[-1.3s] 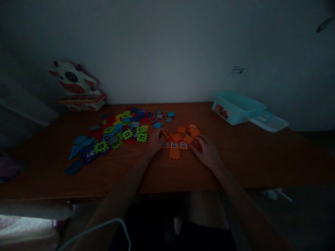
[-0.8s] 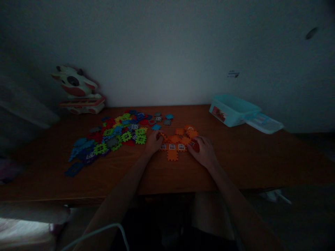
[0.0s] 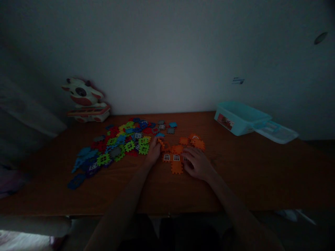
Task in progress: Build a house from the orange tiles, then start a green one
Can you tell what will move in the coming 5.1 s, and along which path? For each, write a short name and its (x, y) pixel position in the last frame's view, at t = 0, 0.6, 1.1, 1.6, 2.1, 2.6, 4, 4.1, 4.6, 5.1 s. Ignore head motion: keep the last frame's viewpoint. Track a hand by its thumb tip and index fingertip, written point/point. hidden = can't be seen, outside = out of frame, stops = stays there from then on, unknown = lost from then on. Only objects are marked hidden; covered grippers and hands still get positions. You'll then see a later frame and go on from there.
orange open frame tile: (161, 144) (162, 141) (162, 141) (163, 142) (164, 142) (162, 143) (167, 152) (166, 154) (157, 150) (164, 149)
orange open frame tile: hidden hidden (189, 148) (191, 146) (192, 144) (188, 147) (181, 146) (181, 148) (188, 141) (187, 140)
left hand: (160, 143)/(164, 140) (162, 141)/(165, 139) (161, 141)/(164, 137) (162, 142)/(165, 141) (163, 143)/(166, 140) (161, 143)/(165, 141) (165, 153)/(169, 152) (164, 153)/(169, 152) (157, 149)/(159, 150) (163, 142)/(162, 147)
right hand: (186, 162)/(180, 156) (182, 162)/(180, 150) (190, 153)/(188, 148) (189, 152)/(190, 145) (196, 151)/(192, 140) (192, 151)/(190, 148) (183, 150)/(180, 144) (184, 150)/(181, 145) (191, 142)/(188, 143) (191, 144)/(188, 141)

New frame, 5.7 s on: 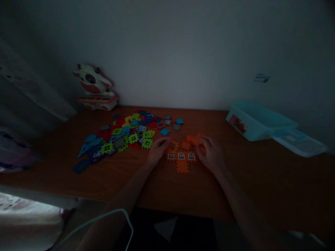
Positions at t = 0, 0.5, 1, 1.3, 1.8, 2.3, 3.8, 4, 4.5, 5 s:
orange tile assembly with three windows: (181, 159) (181, 159) (181, 159) (182, 159) (180, 163) (180, 167) (180, 170) stops
orange open frame tile: (173, 145) (175, 147) (171, 148) (173, 153) (172, 154) (172, 151) (174, 146) (175, 146) (175, 153) (179, 154)
orange open frame tile: (195, 141) (196, 145) (192, 156) (191, 157) (191, 159) (197, 156) (195, 155) (193, 155) stops
left hand: (171, 140)/(172, 139) (176, 147)/(178, 144) (172, 149)/(172, 144) (176, 156)/(175, 149) (177, 164)/(174, 150) (176, 159)/(175, 144) (172, 149)/(172, 138) (172, 147)/(171, 139) (173, 149)/(174, 146) (178, 161)/(179, 154)
right hand: (197, 145)/(196, 138) (197, 148)/(197, 146) (197, 157)/(196, 152) (196, 158)/(192, 153) (195, 159)/(192, 154) (200, 155)/(200, 150) (201, 157)/(197, 149) (200, 157)/(197, 149) (199, 157)/(197, 151) (199, 158)/(194, 153)

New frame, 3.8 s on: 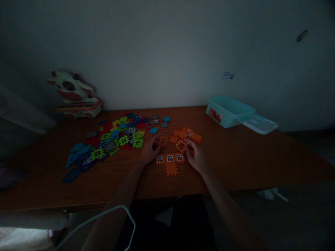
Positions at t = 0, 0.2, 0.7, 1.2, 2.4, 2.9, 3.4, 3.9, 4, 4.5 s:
orange open frame tile: (163, 142) (164, 142) (165, 147) (168, 148) (164, 147) stops
left hand: (162, 145)/(161, 135) (161, 143)/(160, 136) (162, 144)/(163, 141) (168, 154)/(168, 147) (167, 151)/(165, 144) (161, 146)/(161, 142) (160, 145)/(161, 142) (161, 149)/(162, 141) stops
right hand: (186, 147)/(183, 140) (185, 147)/(183, 141) (185, 147)/(183, 142) (185, 148)/(180, 144) (176, 156)/(177, 148) (175, 158)/(177, 151) (176, 157)/(177, 147) (176, 156)/(178, 144) stops

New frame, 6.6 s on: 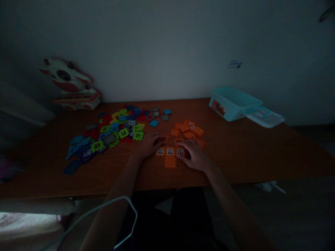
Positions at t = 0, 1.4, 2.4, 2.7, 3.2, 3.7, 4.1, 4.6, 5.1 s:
left hand: (164, 142)/(164, 139) (160, 144)/(161, 140) (163, 144)/(161, 141) (162, 142)/(162, 139) (155, 135)/(158, 132) (164, 143)/(163, 138) (164, 143)/(163, 139) (161, 142)/(163, 140) (160, 156)/(162, 153)
right hand: (178, 156)/(176, 145) (177, 155)/(177, 144) (178, 155)/(178, 144) (177, 155)/(177, 144) (178, 155)/(178, 144) (185, 143)/(188, 138) (192, 142)/(195, 136) (194, 144)/(196, 138) (190, 158)/(189, 152)

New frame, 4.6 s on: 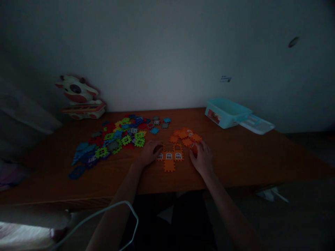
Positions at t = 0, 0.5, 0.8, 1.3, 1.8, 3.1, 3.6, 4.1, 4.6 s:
left hand: (162, 148)/(163, 146) (160, 161)/(163, 158) (159, 161)/(162, 158) (161, 162)/(162, 156) (161, 162)/(162, 157) (162, 159)/(163, 150) (161, 138)/(164, 132) (161, 140)/(165, 136) (160, 142)/(163, 140)
right hand: (192, 150)/(193, 144) (188, 163)/(188, 157) (184, 156)/(182, 154) (178, 158)/(178, 151) (178, 158)/(182, 146) (182, 156)/(180, 148) (191, 132)/(192, 128) (188, 134)/(190, 127) (192, 129)/(191, 131)

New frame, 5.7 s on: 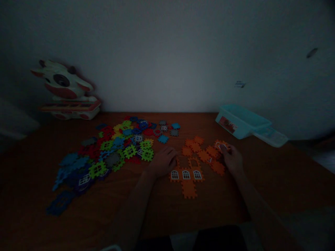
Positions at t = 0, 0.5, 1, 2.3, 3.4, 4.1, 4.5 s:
orange tile with white window: (220, 146) (219, 145) (216, 143) (175, 147) (174, 157) stops
orange tile with white window: hidden (225, 146) (224, 145) (190, 155) stops
left hand: (174, 159)/(178, 157) (174, 155)/(176, 153) (177, 161)/(177, 157) (174, 147)/(173, 145) (174, 157)/(174, 152) (175, 166)/(178, 153) (176, 164)/(178, 152)
right hand: (221, 144)/(222, 145) (222, 143)/(221, 146) (223, 143)/(218, 146) (191, 153)/(195, 161) (189, 155)/(185, 148) stops

